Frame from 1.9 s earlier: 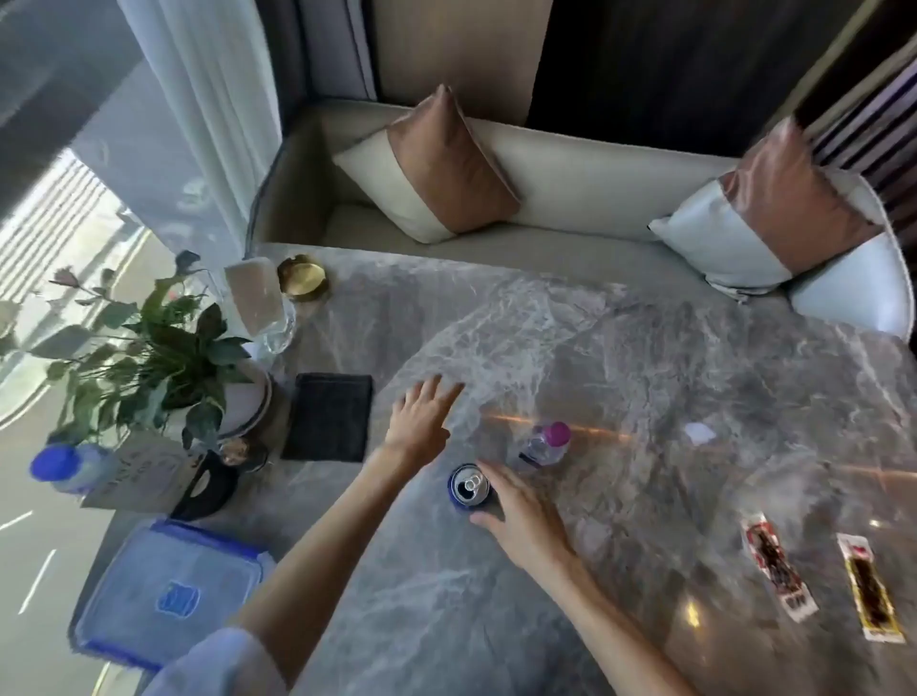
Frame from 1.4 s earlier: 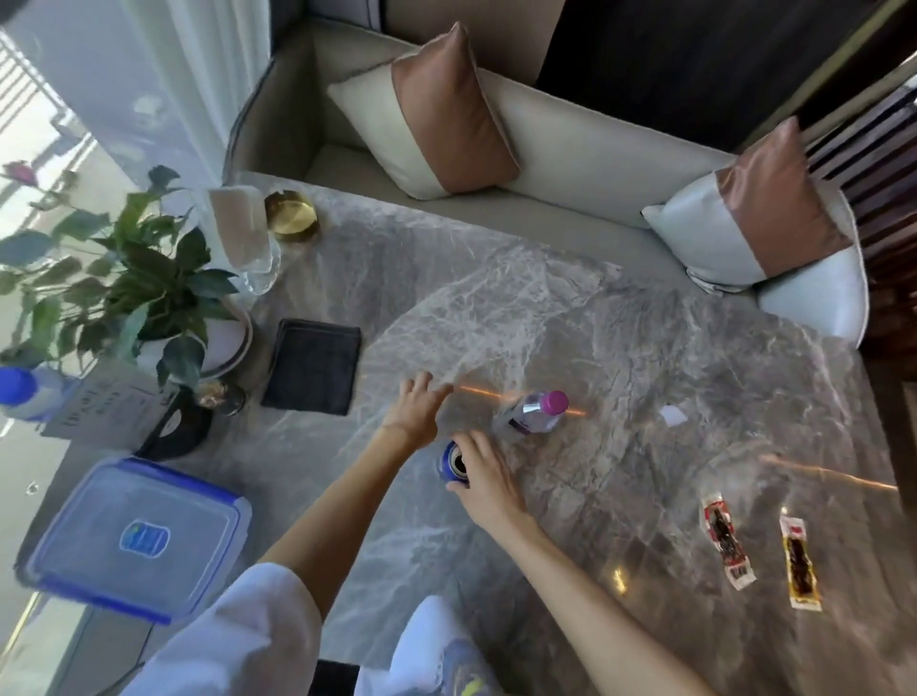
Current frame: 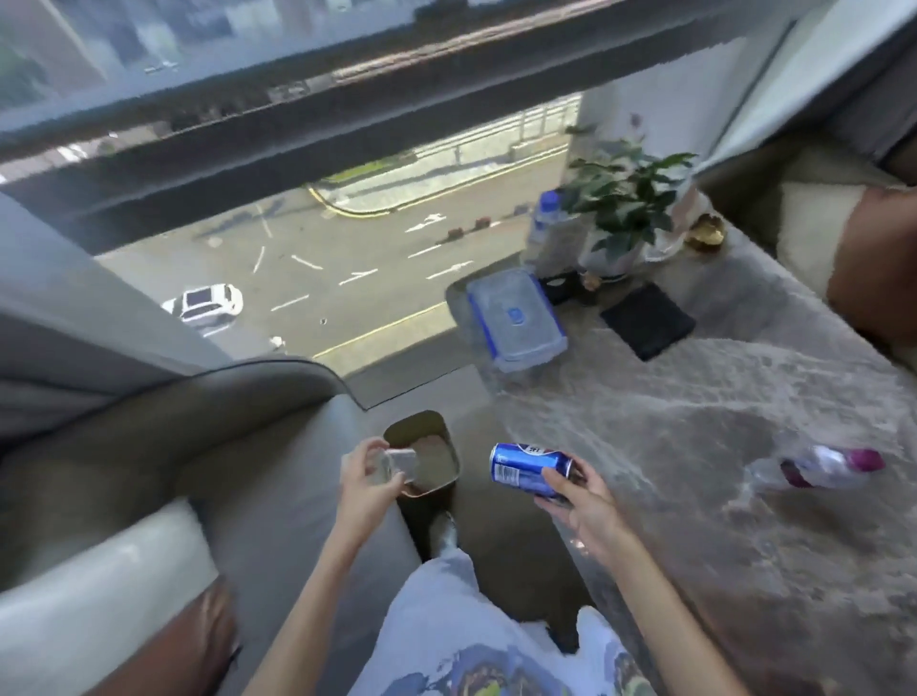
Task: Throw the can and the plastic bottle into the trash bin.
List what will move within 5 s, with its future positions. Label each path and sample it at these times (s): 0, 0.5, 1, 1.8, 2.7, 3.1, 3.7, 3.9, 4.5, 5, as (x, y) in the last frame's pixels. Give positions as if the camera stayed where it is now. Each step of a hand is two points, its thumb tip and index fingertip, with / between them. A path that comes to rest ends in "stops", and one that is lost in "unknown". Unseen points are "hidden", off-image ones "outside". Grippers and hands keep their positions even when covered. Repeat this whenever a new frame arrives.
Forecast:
blue soda can: (530, 469) (438, 424) (435, 458) (441, 468) stops
small clear plastic cup: (394, 465) (367, 433) (413, 451) hidden hidden hidden hidden hidden hidden hidden
clear bottle with purple cap: (814, 468) (814, 468) (814, 468) (814, 468) (814, 468) (814, 468) (814, 468) (816, 482) (765, 429) (506, 317)
left hand: (401, 479)/(392, 450) (379, 444)/(368, 427) (413, 462)/(412, 442) (411, 454)/(403, 434) (678, 540)/(667, 488) (848, 528)/(857, 485) (880, 481)/(897, 448) (889, 494)/(900, 466) (752, 378)/(751, 383) (452, 287)/(460, 286)
right hand: (543, 477)/(551, 458) (420, 417)/(433, 397) (426, 452)/(418, 435) (419, 443)/(424, 420) (743, 601)/(766, 568) (853, 616)/(892, 608) (806, 520)/(850, 522) (799, 502)/(833, 493) (810, 459)/(822, 440) (555, 308)/(555, 305)

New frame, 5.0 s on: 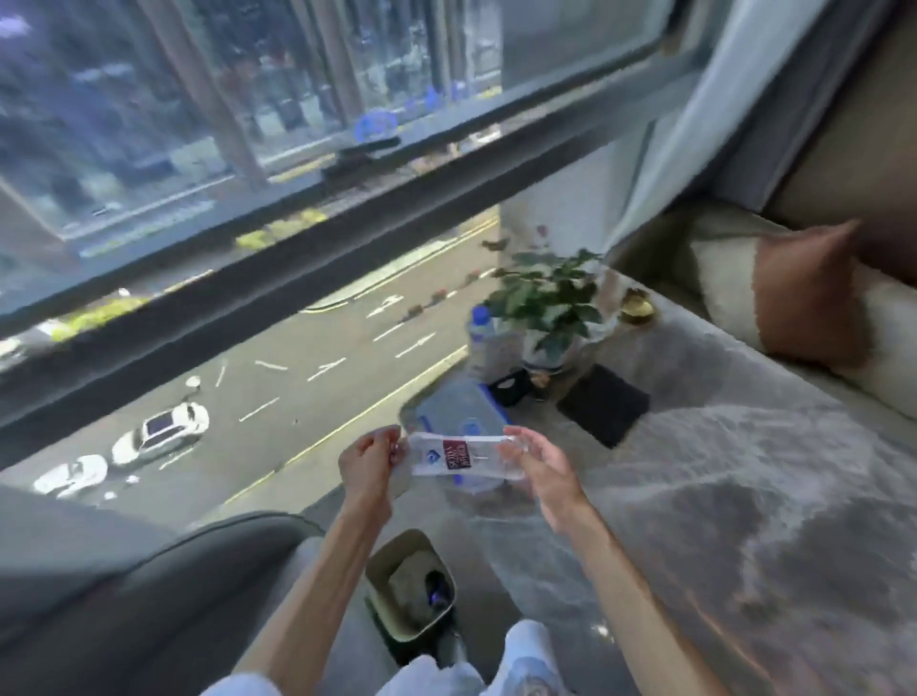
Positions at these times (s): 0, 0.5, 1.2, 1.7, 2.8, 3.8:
clear bottle with purple cap: (456, 455) (311, 502) (358, 554) (403, 577) (387, 562) hidden
left hand: (393, 437)/(402, 432) (248, 512)/(247, 507) (318, 566)/(321, 571) (378, 566)/(377, 564) (382, 577)/(380, 573) (618, 694)/(599, 648)
right hand: (499, 447)/(501, 436) (342, 456)/(350, 473) (380, 523)/(388, 522) (427, 574)/(428, 580) (406, 581)/(413, 563) outside/(721, 694)

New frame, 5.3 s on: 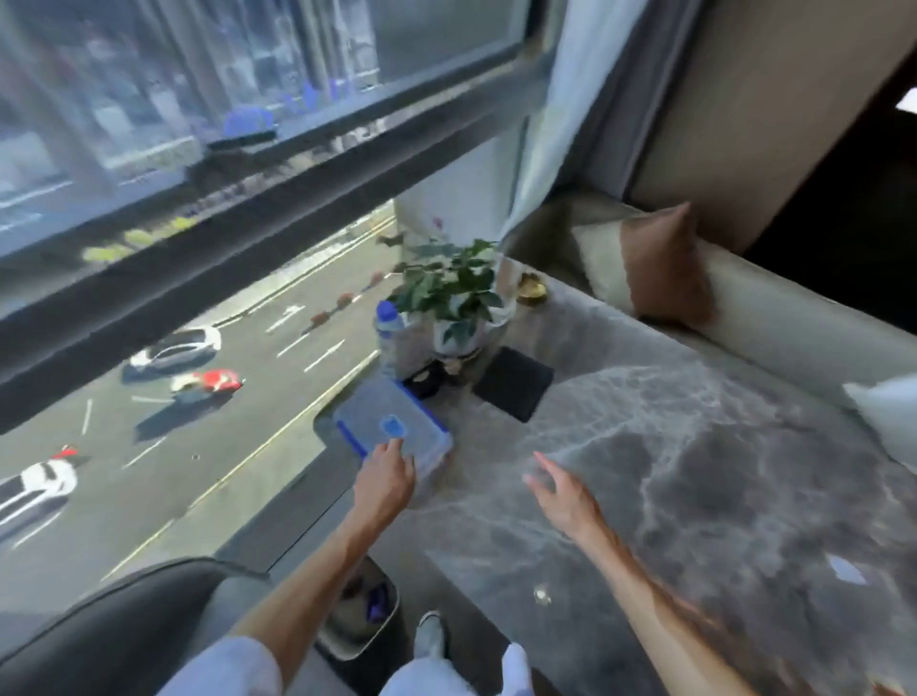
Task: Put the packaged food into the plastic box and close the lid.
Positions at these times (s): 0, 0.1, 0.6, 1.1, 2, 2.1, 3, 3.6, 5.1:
clear plastic box with blue latches: (394, 431) (394, 431) (399, 438) (542, 520) (677, 619) (678, 621) (666, 618) (692, 652) (689, 617)
clear box lid with blue label: (393, 426) (393, 426) (398, 429) (544, 509) (684, 614) (685, 615) (682, 623) outside outside
left hand: (407, 456)/(401, 451) (364, 439)/(363, 449) (370, 441)/(374, 448) (504, 493)/(509, 500) (630, 597)/(638, 599) (630, 599)/(640, 602) (655, 534)/(651, 553) (641, 623)/(638, 610) outside/(901, 691)
right hand: (526, 479)/(536, 457) (471, 444)/(480, 423) (422, 410)/(422, 417) (580, 536)/(576, 536) (768, 674)/(741, 663) (767, 673)/(746, 667) (732, 639)/(733, 620) outside outside

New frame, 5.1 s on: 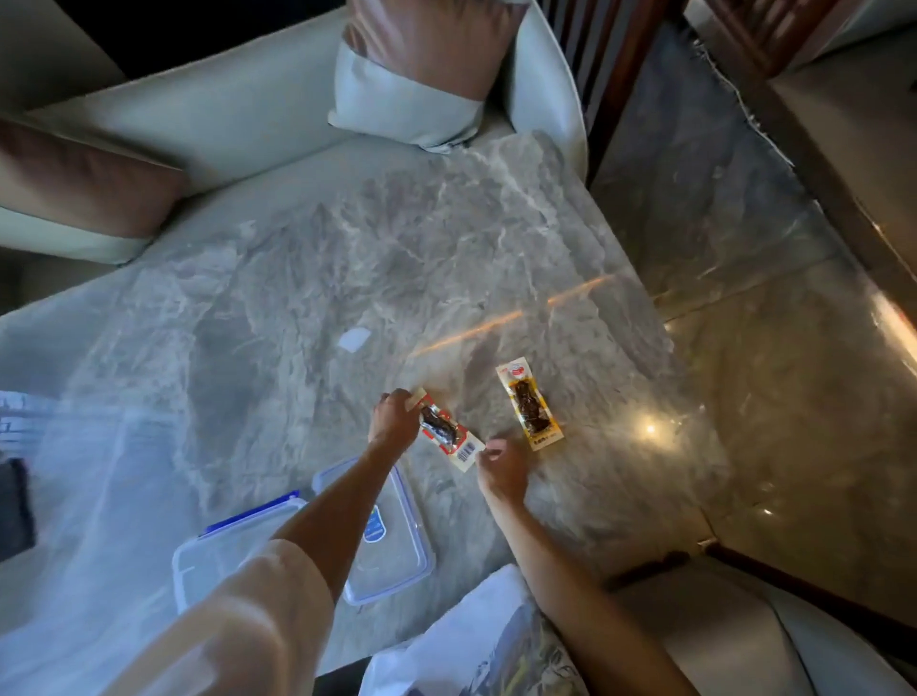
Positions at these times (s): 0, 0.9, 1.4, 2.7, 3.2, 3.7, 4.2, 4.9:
clear box lid with blue label: (375, 528) (375, 528) (375, 528) (375, 528) (375, 528) (375, 528) (375, 520) (402, 475)
red snack packet: (444, 429) (527, 402) (525, 410) (364, 501) (263, 562) (270, 554) stops
yellow snack packet: (530, 403) (538, 402) (536, 407) (380, 515) (260, 586) hidden hidden hidden
left hand: (418, 405)/(410, 399) (516, 370)/(509, 362) (522, 378)/(511, 361) (319, 529)/(320, 534) (189, 590)/(209, 597) (205, 577)/(218, 593) (304, 472)/(307, 463) (321, 450)/(322, 430)
right hand: (483, 455)/(486, 453) (552, 427)/(552, 430) (556, 429)/(556, 431) (392, 489)/(385, 486) (284, 559)/(281, 558) (273, 558)/(301, 525) (400, 558)/(408, 546) (423, 550)/(424, 532)

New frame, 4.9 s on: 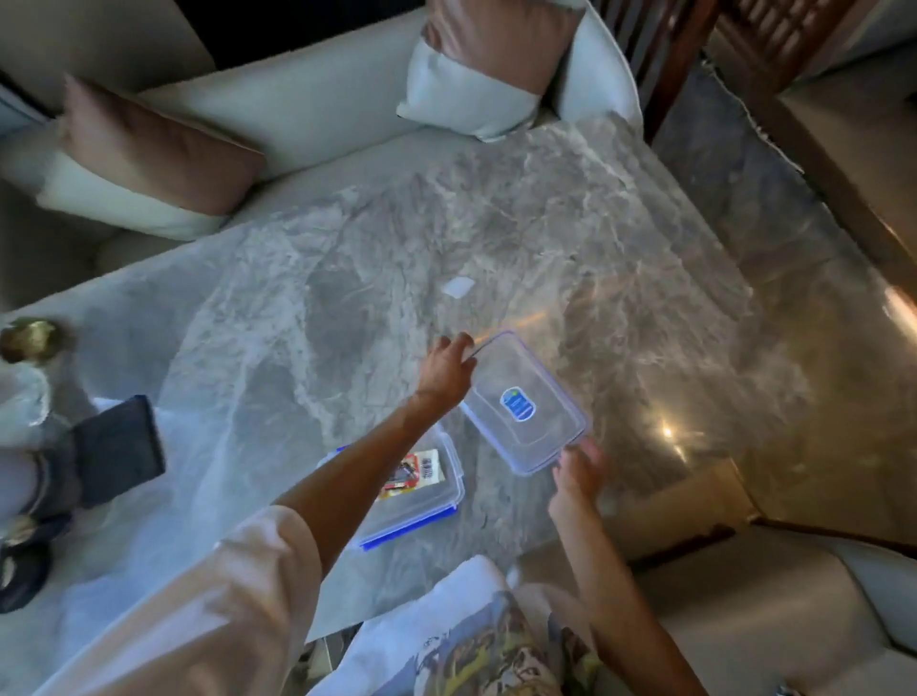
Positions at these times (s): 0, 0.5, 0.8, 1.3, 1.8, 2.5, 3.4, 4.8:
clear plastic box with blue latches: (401, 488) (401, 488) (401, 488) (401, 488) (401, 488) (401, 488) (382, 476) (404, 486)
clear box lid with blue label: (519, 403) (369, 458) (400, 467) (404, 473) (406, 479) (411, 482) (389, 464) (408, 475)
left hand: (468, 363)/(463, 349) (304, 504)/(295, 503) (332, 519)/(322, 516) (337, 517)/(324, 505) (345, 501)/(314, 470) (386, 481)/(356, 446) (364, 496)/(351, 505) (426, 529)/(428, 552)
right hand: (557, 457)/(555, 443) (408, 437)/(414, 414) (438, 448)/(442, 424) (445, 457)/(450, 432) (443, 450)/(453, 420) (414, 456)/(423, 414) (414, 463)/(437, 450) (419, 426)/(413, 397)

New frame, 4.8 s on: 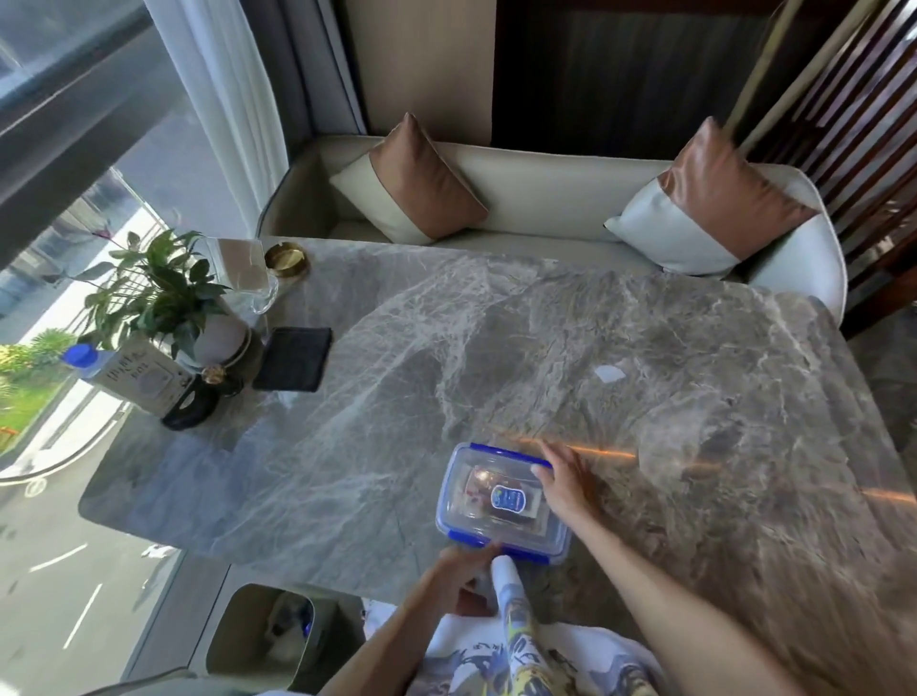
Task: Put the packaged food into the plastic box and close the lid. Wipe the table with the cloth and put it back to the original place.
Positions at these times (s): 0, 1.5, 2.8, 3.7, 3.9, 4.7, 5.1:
clear plastic box with blue latches: (504, 505) (317, 490) (156, 480) (143, 483) (129, 479) stops
clear box lid with blue label: (507, 499) (313, 485) (146, 473) (130, 478) stops
red snack packet: (502, 497) (307, 485) (147, 475) (128, 474) (120, 470) (120, 470) hidden
left hand: (510, 552)/(496, 576) (304, 527)/(278, 483) (126, 498)/(113, 451) (124, 452)/(126, 435) (139, 417)/(152, 421) (254, 351)/(254, 346) (269, 361)/(260, 356)
right hand: (537, 463)/(541, 437) (336, 507)/(323, 455) (148, 500)/(133, 472) (165, 448)/(168, 428) (269, 377)/(287, 379) (295, 358)/(306, 343) (297, 371)/(309, 356)

